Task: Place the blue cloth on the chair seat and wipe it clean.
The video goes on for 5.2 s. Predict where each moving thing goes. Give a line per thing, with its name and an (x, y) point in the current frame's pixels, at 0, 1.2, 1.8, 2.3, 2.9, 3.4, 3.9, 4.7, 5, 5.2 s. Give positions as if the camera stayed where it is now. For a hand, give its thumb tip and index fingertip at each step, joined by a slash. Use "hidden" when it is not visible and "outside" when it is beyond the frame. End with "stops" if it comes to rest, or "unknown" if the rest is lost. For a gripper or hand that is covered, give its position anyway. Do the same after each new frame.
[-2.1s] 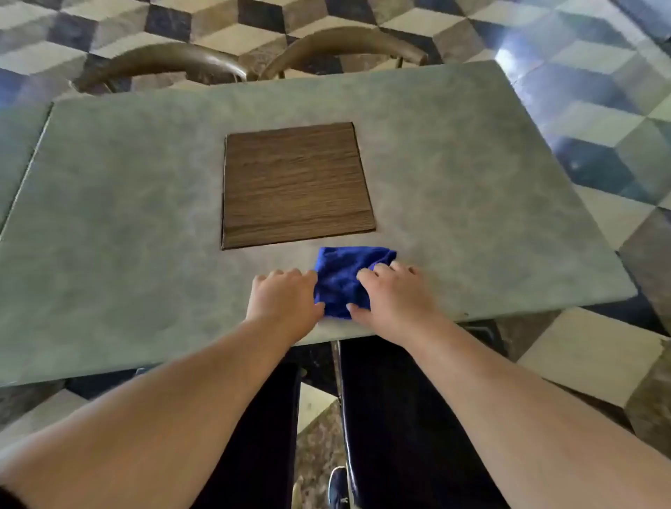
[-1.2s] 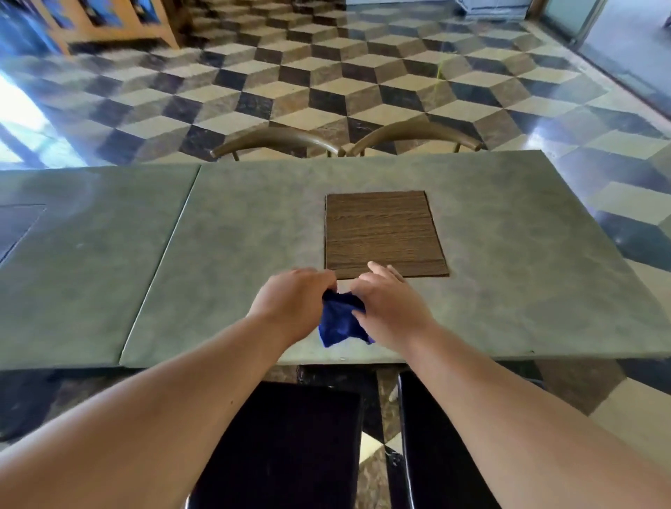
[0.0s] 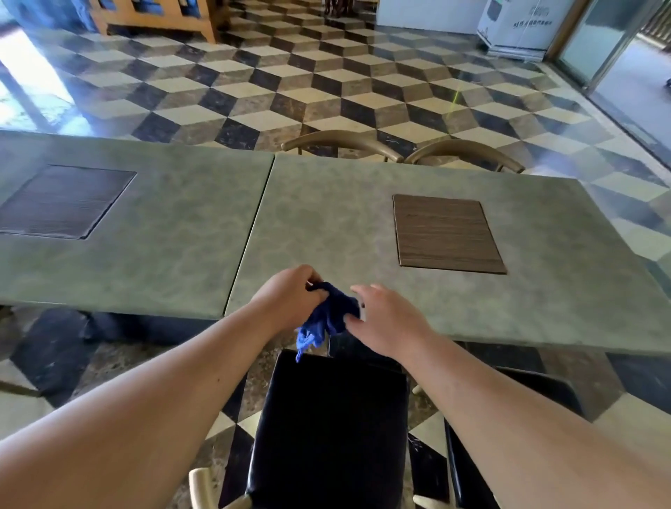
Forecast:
blue cloth: (328, 313) (334, 334) (323, 323) (329, 332) (336, 373) (319, 376) (316, 375) (308, 370) (352, 374) (381, 377)
left hand: (323, 290)/(320, 286) (302, 300)/(302, 302) (319, 295)/(321, 292) (281, 312)/(285, 310) (282, 359)/(282, 360) (294, 383)/(289, 373) (283, 397)/(262, 388) stops
right hand: (346, 315)/(349, 295) (388, 311)/(395, 319) (340, 335)/(349, 339) (379, 327)/(367, 320) (377, 364)/(375, 367) (327, 387)/(327, 381) (305, 394)/(300, 369) (296, 379)/(292, 360) (341, 384)/(338, 364) (371, 384)/(372, 365)

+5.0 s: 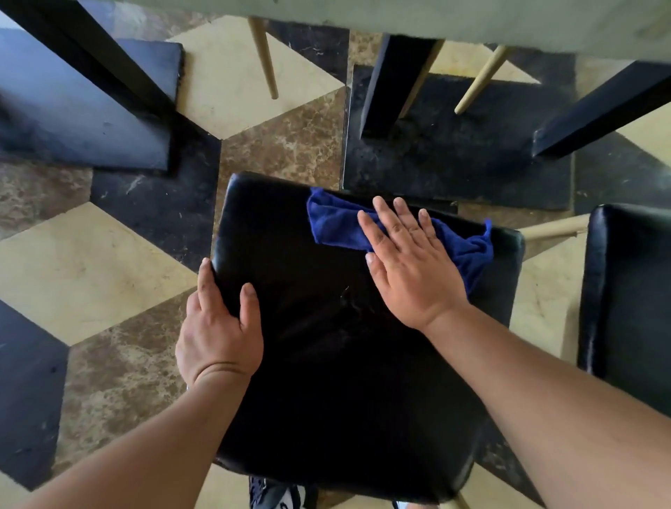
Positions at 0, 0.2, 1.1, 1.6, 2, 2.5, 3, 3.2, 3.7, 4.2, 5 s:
blue cloth: (398, 233) (466, 240) (289, 252) (439, 281) (296, 298) (295, 297) (347, 310) (349, 287) (321, 388) (343, 290) (429, 247)
right hand: (372, 252)/(367, 210) (441, 254)/(445, 213) (245, 273)/(237, 233) (421, 300)/(424, 257) (250, 319)/(247, 274) (279, 337)/(253, 302) (340, 346)/(315, 312) (322, 322)/(311, 277) (307, 446)/(269, 415) (310, 332)/(298, 289) (397, 274)/(388, 235)

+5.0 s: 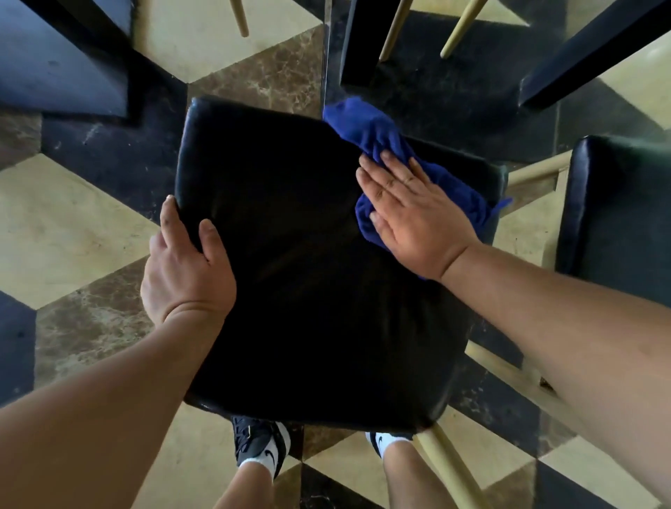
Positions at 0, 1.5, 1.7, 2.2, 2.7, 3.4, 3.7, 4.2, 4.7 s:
blue cloth: (409, 176) (408, 230) (431, 184) (383, 327) (395, 186) (361, 196) (243, 227) (252, 300) (270, 359)
left hand: (201, 220)/(162, 198) (306, 260)/(266, 219) (306, 260)/(267, 220) (305, 259)/(266, 220) (306, 260)/(268, 221) (218, 186)/(213, 126) (194, 179)/(216, 131) (204, 172)/(215, 126) (200, 176)/(215, 123)
right hand: (375, 207)/(366, 166) (400, 262)/(382, 228) (419, 216)/(410, 175) (367, 386)/(339, 345) (358, 214)/(348, 172) (312, 212)/(321, 162) (186, 266)/(198, 216) (223, 330)/(186, 301) (281, 411)/(237, 382)

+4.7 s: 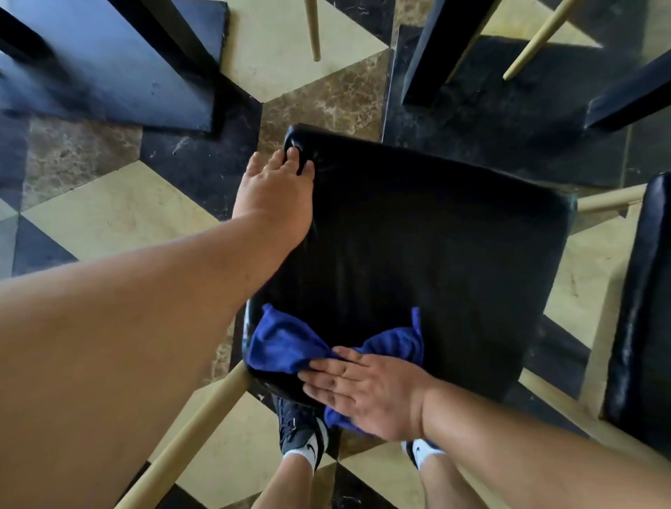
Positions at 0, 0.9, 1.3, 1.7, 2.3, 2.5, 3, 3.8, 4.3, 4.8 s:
blue cloth: (335, 357) (403, 313) (447, 200) (439, 318) (399, 322) (396, 333) (390, 239) (390, 294) (445, 205) (435, 283)
left hand: (289, 193)/(304, 147) (340, 269)/(314, 223) (345, 262)/(315, 224) (344, 268)/(314, 224) (343, 266)/(313, 224) (343, 273)/(315, 223) (345, 265)/(314, 225) stops
right hand: (343, 404)/(308, 374) (384, 352)/(366, 309) (417, 206)/(426, 161) (423, 342)/(400, 304) (374, 356)/(363, 311) (372, 362)/(359, 326) (387, 210)/(405, 162) (384, 313)/(382, 261) (442, 211)/(454, 162) (439, 284)/(428, 235)

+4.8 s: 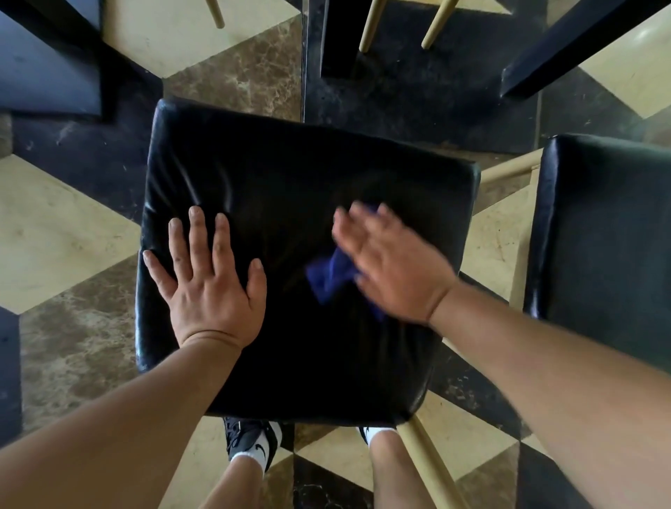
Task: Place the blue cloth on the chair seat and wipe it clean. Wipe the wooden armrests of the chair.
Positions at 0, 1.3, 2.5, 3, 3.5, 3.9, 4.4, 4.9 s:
blue cloth: (351, 268) (308, 329) outside hidden outside outside outside outside
left hand: (250, 257)/(207, 215) (141, 296)/(134, 281) unknown
right hand: (356, 268)/(339, 217) (302, 345)/(307, 311) outside unknown

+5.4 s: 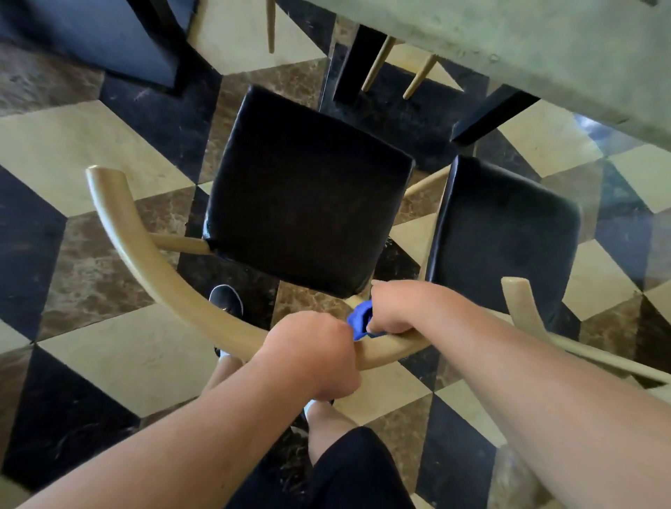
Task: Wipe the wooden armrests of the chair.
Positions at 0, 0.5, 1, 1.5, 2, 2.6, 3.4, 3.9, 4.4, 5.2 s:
blue cloth: (363, 319) (337, 309) (400, 321) (554, 302) (510, 291) (518, 305) (559, 367) (551, 373) outside (555, 375)
left hand: (339, 364)/(333, 359) (345, 367)/(339, 358) (359, 375)/(339, 355) (363, 378)/(357, 355) (407, 368)/(399, 324) (439, 335)/(423, 304) (545, 367)/(550, 354) (548, 369)/(545, 346) (565, 377)/(543, 355) (543, 369)/(537, 356)
right hand: (384, 325)/(388, 316) (354, 310)/(362, 319) (391, 317)/(411, 337) (540, 311)/(531, 340) (510, 308)/(540, 277) (515, 320)/(535, 319) (560, 386)/(560, 341) (561, 393)/(553, 375) outside (553, 385)/(555, 374)

